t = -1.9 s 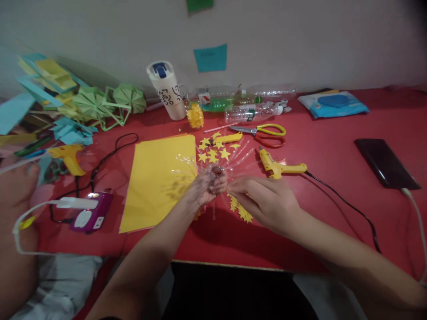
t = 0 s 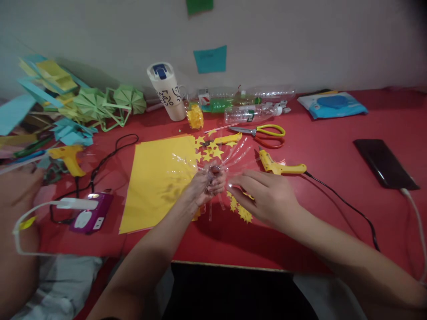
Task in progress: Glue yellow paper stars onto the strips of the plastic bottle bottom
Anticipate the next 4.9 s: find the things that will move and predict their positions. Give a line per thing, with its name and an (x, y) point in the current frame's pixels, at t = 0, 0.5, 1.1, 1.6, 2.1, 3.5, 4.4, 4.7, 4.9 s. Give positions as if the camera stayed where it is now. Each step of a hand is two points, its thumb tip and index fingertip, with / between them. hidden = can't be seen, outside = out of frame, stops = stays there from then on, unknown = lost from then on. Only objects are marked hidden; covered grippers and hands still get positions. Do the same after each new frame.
clear plastic bottle piece cut into radiating strips: (213, 171) (213, 168) (214, 168) (211, 168) (222, 163) (226, 165) stops
left hand: (221, 167)/(217, 172) (220, 163)/(215, 171) (216, 166)/(217, 167) (218, 161)/(218, 169) (204, 158)/(220, 163) (204, 173)/(192, 185) (200, 157)/(200, 159) (216, 171)/(213, 183) (237, 204)/(231, 207)
right hand: (232, 185)/(230, 188) (259, 162)/(253, 159) (236, 172)/(235, 154) (237, 171)/(239, 174) (245, 155)/(247, 155) (254, 148)/(252, 147) (253, 168)/(246, 168) (284, 168)/(275, 166) (285, 172)/(276, 165)

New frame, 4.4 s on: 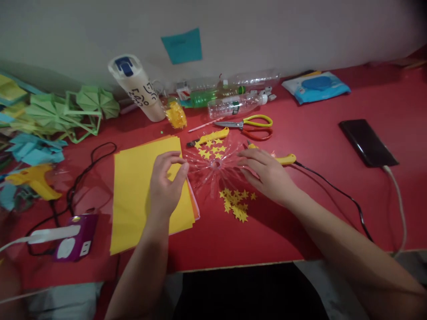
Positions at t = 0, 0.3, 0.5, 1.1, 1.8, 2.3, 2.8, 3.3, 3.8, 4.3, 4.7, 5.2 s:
yellow hot glue gun: (270, 157) (264, 161) (263, 160) (267, 151) (277, 148) (280, 176) (270, 186) (275, 189) (268, 197) (265, 195) stops
yellow paper star: hidden hidden hidden hidden hidden (241, 189) (242, 195) (214, 173) stops
left hand: (185, 163)/(186, 166) (203, 179)/(202, 190) (230, 209)/(225, 211) (235, 213)/(231, 214) (239, 211)/(233, 216) (236, 189)/(239, 197) (237, 200)/(240, 202) (210, 178)/(213, 181) (211, 177)/(215, 181) stops
right hand: (243, 167)/(236, 167) (274, 161)/(265, 159) (276, 164)/(267, 157) (267, 163)/(265, 150) (269, 165)/(268, 153) (250, 185)/(256, 181) (243, 194)/(247, 190) (250, 197)/(250, 194) (247, 204)/(252, 208) (245, 202)/(244, 209) (245, 202)/(246, 208) (244, 202)/(249, 207)

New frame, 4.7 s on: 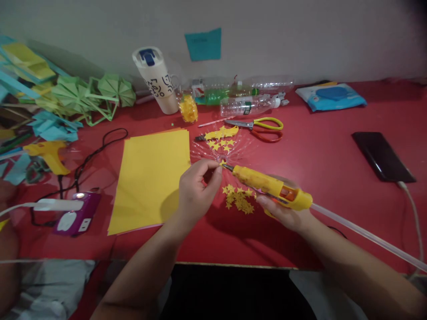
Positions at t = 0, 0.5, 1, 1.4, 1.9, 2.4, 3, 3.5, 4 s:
yellow hot glue gun: (271, 186) (271, 186) (291, 176) (275, 188) (268, 184) (244, 150) (240, 153) (237, 155) (236, 154)
yellow paper star: (223, 164) (222, 163) (232, 173) (247, 194) (240, 192) (218, 161) (222, 161) stops
left hand: (218, 168)/(222, 175) (217, 167)/(222, 174) (230, 176)/(229, 183) (246, 196)/(238, 203) (235, 190)/(231, 198) (222, 162)/(219, 155) (221, 162)/(222, 158) stops
right hand: (249, 195)/(249, 202) (249, 195)/(252, 201) (258, 180)/(263, 182) (249, 188)/(249, 189) (242, 181)/(241, 184) (230, 157)/(233, 160) (226, 156)/(231, 159) stops

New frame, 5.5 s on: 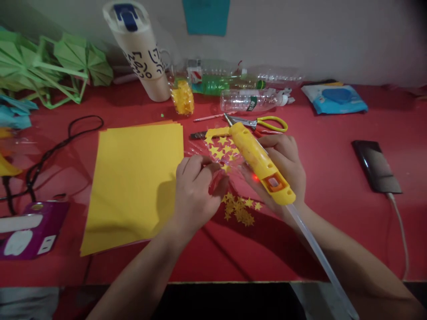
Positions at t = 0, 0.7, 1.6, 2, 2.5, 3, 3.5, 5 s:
yellow hot glue gun: (262, 163) (304, 132) (284, 159) (287, 160) (305, 156) (304, 154) (304, 153) (301, 212)
yellow paper star: (225, 167) (226, 166) (221, 165) (216, 162) stops
yellow paper star: hidden hidden hidden hidden hidden hidden (234, 208) (230, 178)
left hand: (223, 172)/(221, 169) (227, 186)/(222, 149) (201, 177)/(208, 180) (195, 169)/(204, 174) (205, 186)/(211, 185) (233, 214)/(233, 204) (231, 211)/(228, 212) (227, 185)/(229, 190)
right hand: (243, 164)/(251, 170) (272, 140)/(278, 141) (266, 165)/(266, 165) (270, 165)/(270, 168) (284, 160)/(283, 161) (279, 158)/(285, 162) (280, 156)/(283, 160) (271, 220)/(271, 221)

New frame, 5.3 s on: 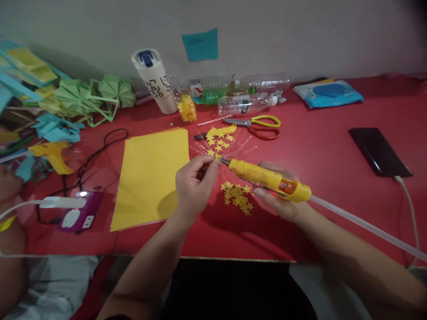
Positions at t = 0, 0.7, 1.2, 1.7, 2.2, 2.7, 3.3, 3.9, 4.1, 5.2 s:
yellow hot glue gun: (269, 180) (268, 179) (280, 172) (273, 185) (256, 154) (244, 152) (240, 154) (239, 154) (252, 146) (259, 138)
yellow paper star: (210, 152) (210, 152) (210, 152) (210, 152) (210, 152) (218, 149) stops
yellow paper star: (218, 157) (218, 156) (235, 172) (244, 187) (231, 172) (222, 162) (224, 161) (225, 163) (225, 159) (224, 155)
left hand: (215, 162)/(218, 167) (214, 162)/(218, 168) (232, 175)/(231, 181) (241, 185)/(234, 195) (223, 163)/(219, 156) (222, 160)/(223, 157) (220, 163)/(224, 161) (221, 164)/(224, 161) (222, 161)/(224, 159) (220, 158)/(224, 156)
right hand: (247, 186)/(263, 196) (244, 186)/(261, 196) (252, 175)/(257, 177) (247, 181)/(247, 182) (238, 156)/(240, 159) (230, 157)/(232, 160) (229, 157)/(230, 158) (225, 159)/(229, 156) (232, 150)/(235, 152) (235, 145)/(243, 145)

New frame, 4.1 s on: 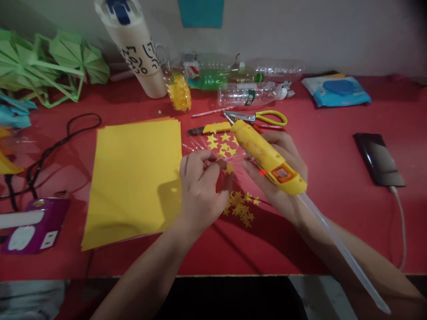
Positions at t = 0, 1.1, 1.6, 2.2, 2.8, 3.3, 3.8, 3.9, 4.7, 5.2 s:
yellow hot glue gun: (268, 157) (280, 149) (308, 130) (298, 138) (288, 145) (299, 142) (311, 140) (310, 141) (312, 141) (291, 168)
yellow paper star: (222, 154) (223, 154) (213, 161) (212, 159) (208, 155) (212, 156) stops
yellow paper star: (230, 168) (231, 166) (231, 170) (229, 167) (221, 166) (226, 170) stops
yellow paper star: hidden hidden hidden hidden hidden hidden hidden (235, 201) (238, 208) (262, 190)
left hand: (225, 170)/(229, 169) (226, 170)/(230, 167) (182, 151)/(184, 173) (197, 178)/(189, 188) (202, 174)/(206, 172) (196, 178)/(200, 168) (233, 209)/(230, 208) (233, 208)/(230, 205) (234, 210)/(233, 212) (255, 192)/(256, 199)
right hand: (241, 160)/(245, 162) (248, 156)/(256, 155) (275, 135)/(272, 151) (271, 157)/(273, 153) (268, 159)/(268, 158) (278, 154)/(276, 156) (287, 152)/(283, 156) (287, 152)/(282, 158) (288, 152)/(285, 160) (256, 185)/(266, 179)

